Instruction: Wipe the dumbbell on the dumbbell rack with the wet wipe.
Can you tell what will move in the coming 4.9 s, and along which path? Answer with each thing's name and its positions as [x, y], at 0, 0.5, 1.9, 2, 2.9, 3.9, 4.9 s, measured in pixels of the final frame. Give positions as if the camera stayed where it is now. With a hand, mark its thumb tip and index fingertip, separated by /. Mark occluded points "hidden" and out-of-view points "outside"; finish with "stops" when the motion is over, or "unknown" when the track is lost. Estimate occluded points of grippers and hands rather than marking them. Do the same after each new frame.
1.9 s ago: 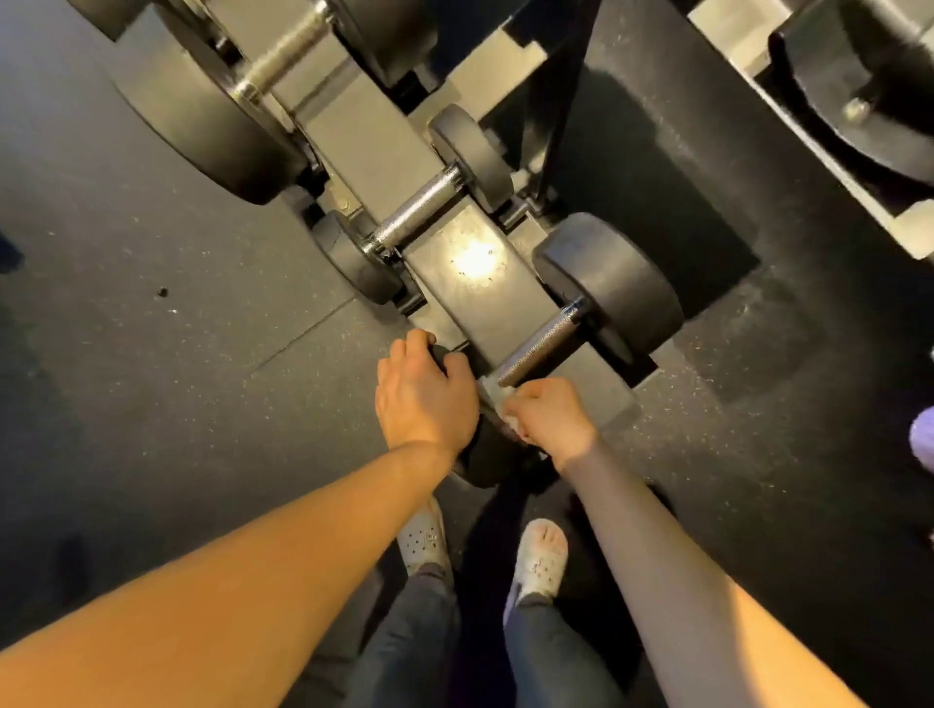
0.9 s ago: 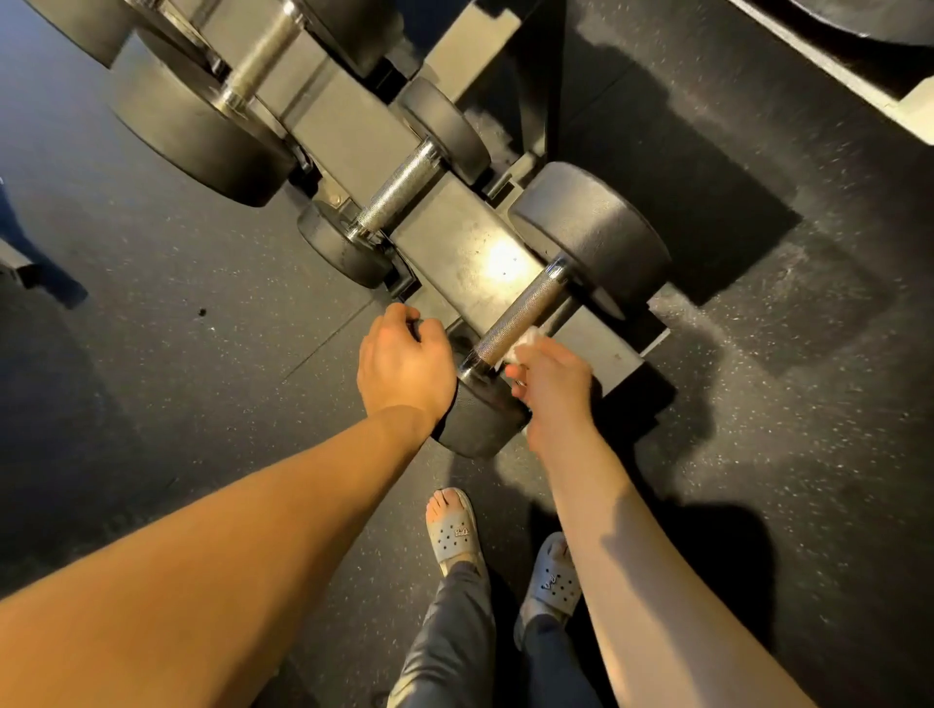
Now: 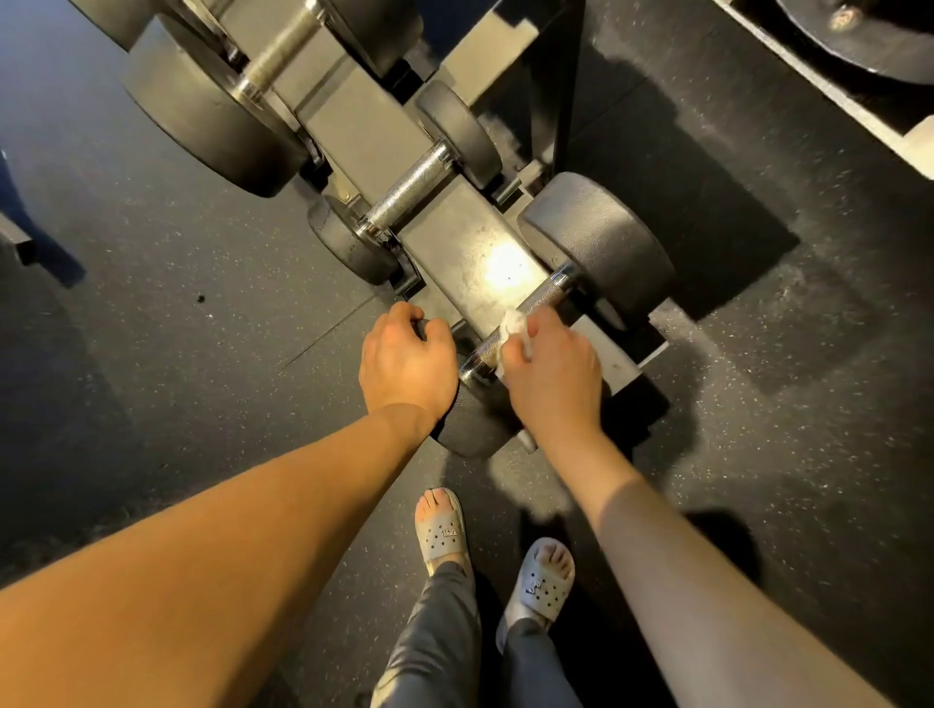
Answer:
white wet wipe: [512, 330] [546, 326] [511, 328] [487, 354] [551, 274] [497, 333] [509, 310]
left hand: [429, 319]/[430, 321] [429, 320]/[431, 327] [433, 323]/[429, 319] [430, 327]/[427, 319] [529, 284]/[536, 294] [486, 332]/[500, 348] [499, 310]/[499, 328]
right hand: [512, 330]/[521, 336] [543, 340]/[534, 337] [506, 319]/[506, 354] [483, 346]/[491, 387] [638, 200]/[647, 206] [614, 176]/[604, 212] [611, 182]/[608, 207]

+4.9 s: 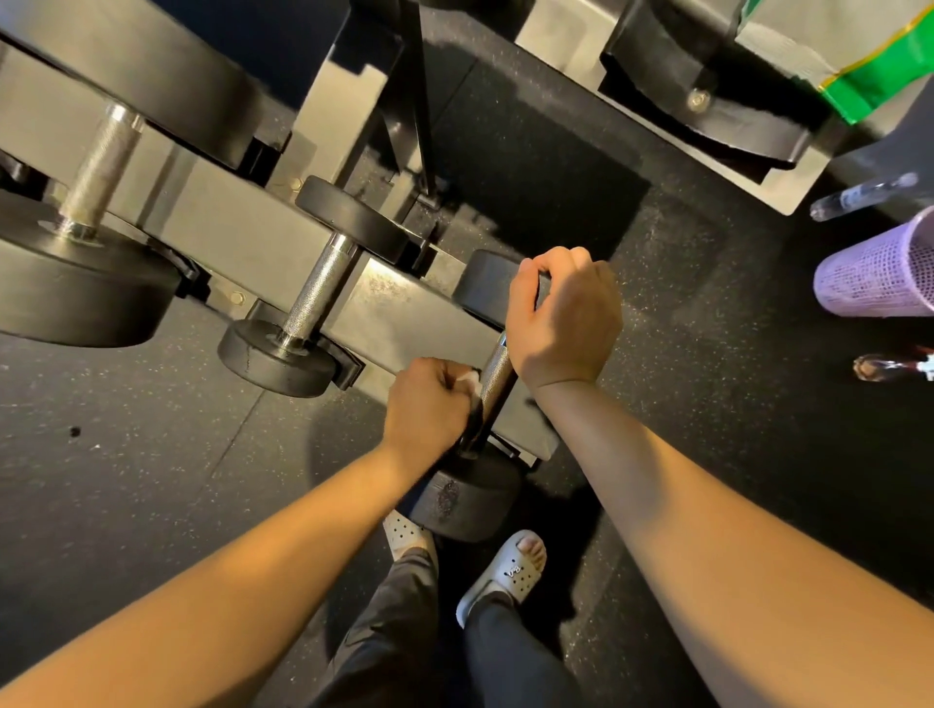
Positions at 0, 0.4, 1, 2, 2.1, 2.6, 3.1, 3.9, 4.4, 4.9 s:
white wet wipe: [471, 384] [484, 354] [485, 355] [499, 349] [502, 348] [477, 376] [469, 438] [495, 384] [498, 348] [500, 344]
left hand: [460, 385]/[470, 407] [487, 362]/[504, 361] [489, 355]/[502, 356] [503, 365]/[487, 366] [499, 346]/[487, 347] [464, 382]/[492, 380] [459, 427]/[437, 440] [475, 352]/[478, 365] [477, 350]/[499, 350] [493, 358]/[509, 365]

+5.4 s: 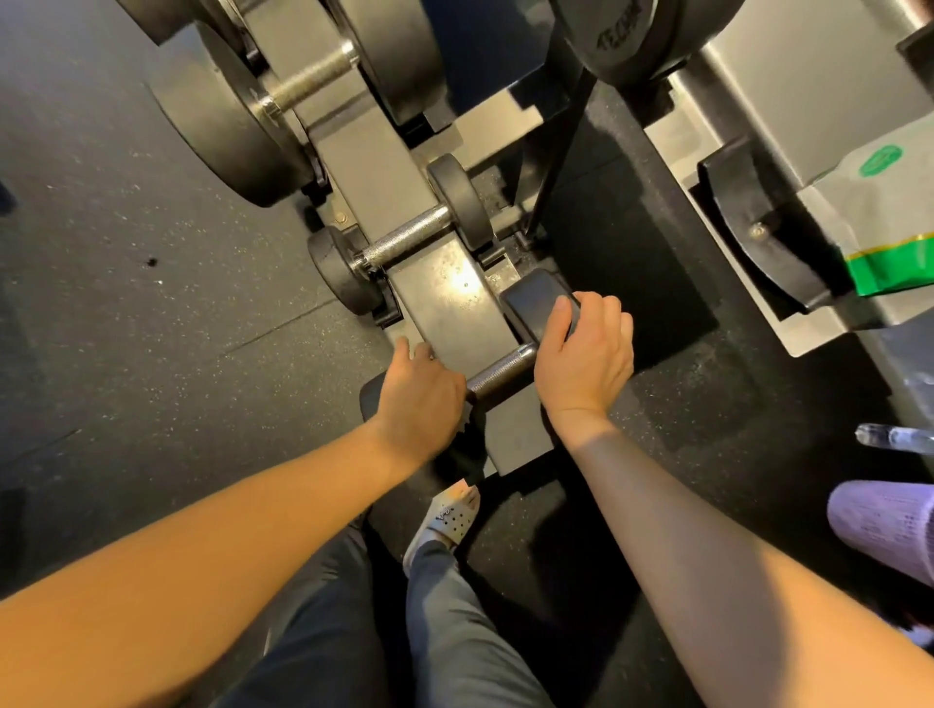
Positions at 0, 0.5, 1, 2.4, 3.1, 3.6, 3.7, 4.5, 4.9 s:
white wet wipe: [488, 378] [458, 405] [407, 312] [353, 251] [382, 250] [368, 253] [390, 234] [375, 257] [380, 260]
left hand: [458, 400]/[438, 387] [458, 396]/[451, 373] [412, 307]/[414, 325] [303, 234]/[322, 231] [312, 213]/[330, 238] [306, 223]/[328, 237] stops
right hand: [570, 298]/[567, 308] [569, 298]/[565, 307] [399, 331]/[400, 277] [358, 251]/[353, 238] [382, 241]/[379, 245] [385, 258]/[380, 249] [407, 228]/[405, 220] [369, 264]/[369, 267] [379, 277]/[373, 277]

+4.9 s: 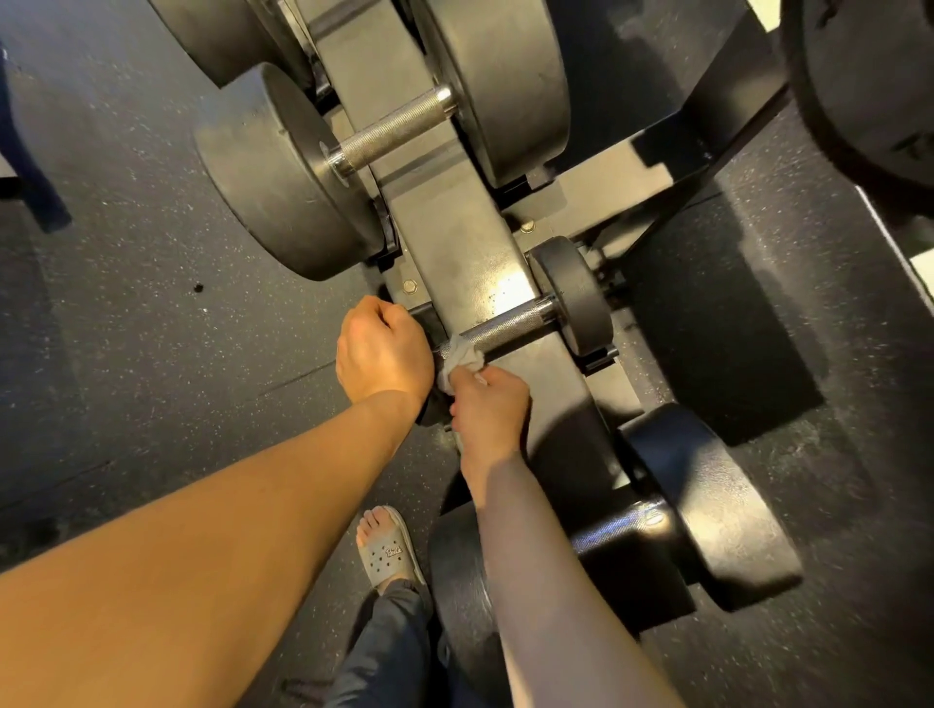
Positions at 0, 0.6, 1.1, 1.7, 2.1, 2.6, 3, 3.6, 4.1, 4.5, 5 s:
white wet wipe: [460, 361] [528, 326] [539, 314] [528, 312] [518, 338] [528, 306] [554, 321] [542, 326] [547, 330] [548, 319] [532, 322]
left hand: [378, 311]/[398, 329] [380, 309]/[399, 325] [385, 310]/[400, 330] [385, 305]/[401, 325] [404, 307]/[409, 321] [499, 282]/[508, 283] [532, 289]/[536, 320] [524, 273]/[519, 292] [540, 296]/[533, 319] [542, 332]/[536, 321] [534, 304]/[526, 327]
right hand: [455, 379]/[450, 384] [539, 332]/[514, 335] [530, 295]/[518, 314] [530, 302]/[522, 311] [515, 318]/[507, 345] [566, 333]/[549, 337] [590, 239]/[569, 239] [594, 242]/[567, 256] [594, 247]/[576, 272] [593, 247]/[575, 271] [591, 251]/[576, 279]

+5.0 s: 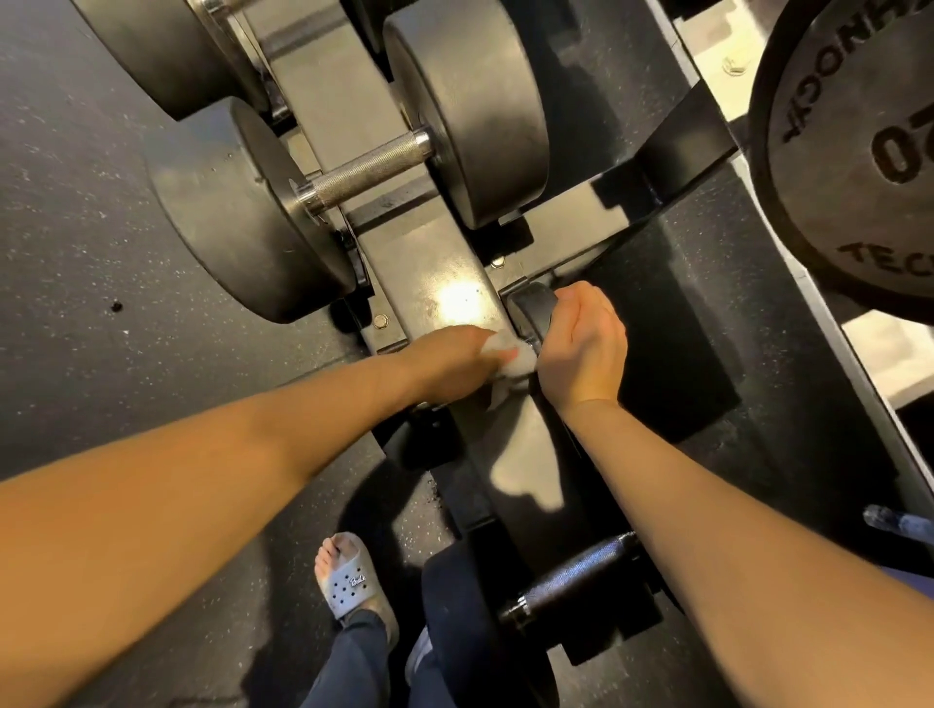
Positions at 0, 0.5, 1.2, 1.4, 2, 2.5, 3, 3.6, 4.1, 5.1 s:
white wet wipe: [509, 361] [498, 370] [458, 383] [482, 370] [501, 347] [490, 343] [479, 340] [478, 357] [470, 359] [483, 385]
left hand: [512, 344]/[501, 364] [487, 381]/[481, 384] [452, 384]/[454, 372] [497, 375]/[481, 355] [510, 341]/[500, 321] [461, 359]/[446, 365] [472, 348]/[472, 359] [470, 359]/[463, 362] [458, 358]/[454, 355] [386, 342]/[394, 373]
right hand: [568, 298]/[554, 323] [570, 297]/[554, 325] [571, 295]/[553, 325] [569, 299]/[554, 326] [571, 298]/[559, 327] [569, 299]/[556, 328] [569, 300]/[557, 328] [570, 308]/[547, 323] [579, 320]/[578, 317] [505, 386]/[486, 389]

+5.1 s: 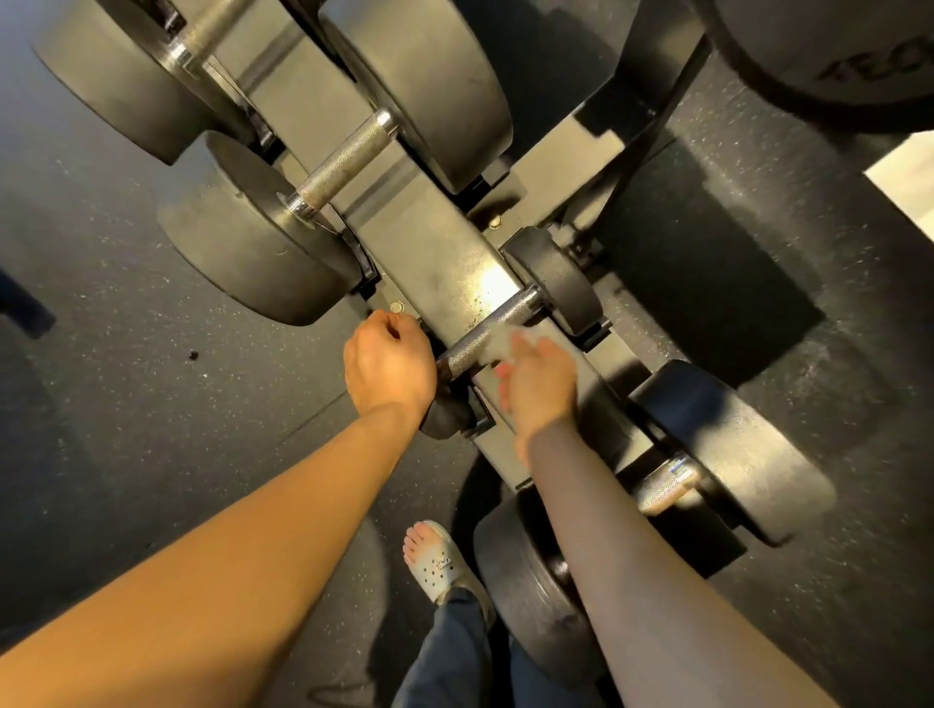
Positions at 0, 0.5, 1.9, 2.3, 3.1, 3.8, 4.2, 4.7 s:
white wet wipe: [499, 343] [497, 353] [457, 382] [493, 352] [467, 340] [541, 327] [475, 364] [535, 333]
left hand: [396, 321]/[408, 348] [395, 324]/[410, 345] [394, 323]/[417, 330] [397, 321]/[419, 333] [397, 319]/[414, 334] [417, 318]/[435, 340] [415, 321]/[432, 337] [411, 322]/[433, 338]
right hand: [521, 339]/[503, 347] [512, 353]/[501, 355] [473, 362]/[462, 372] [496, 347]/[487, 344] [496, 370]/[472, 335] [551, 338]/[545, 334] [504, 373]/[490, 379] [533, 351]/[525, 347]

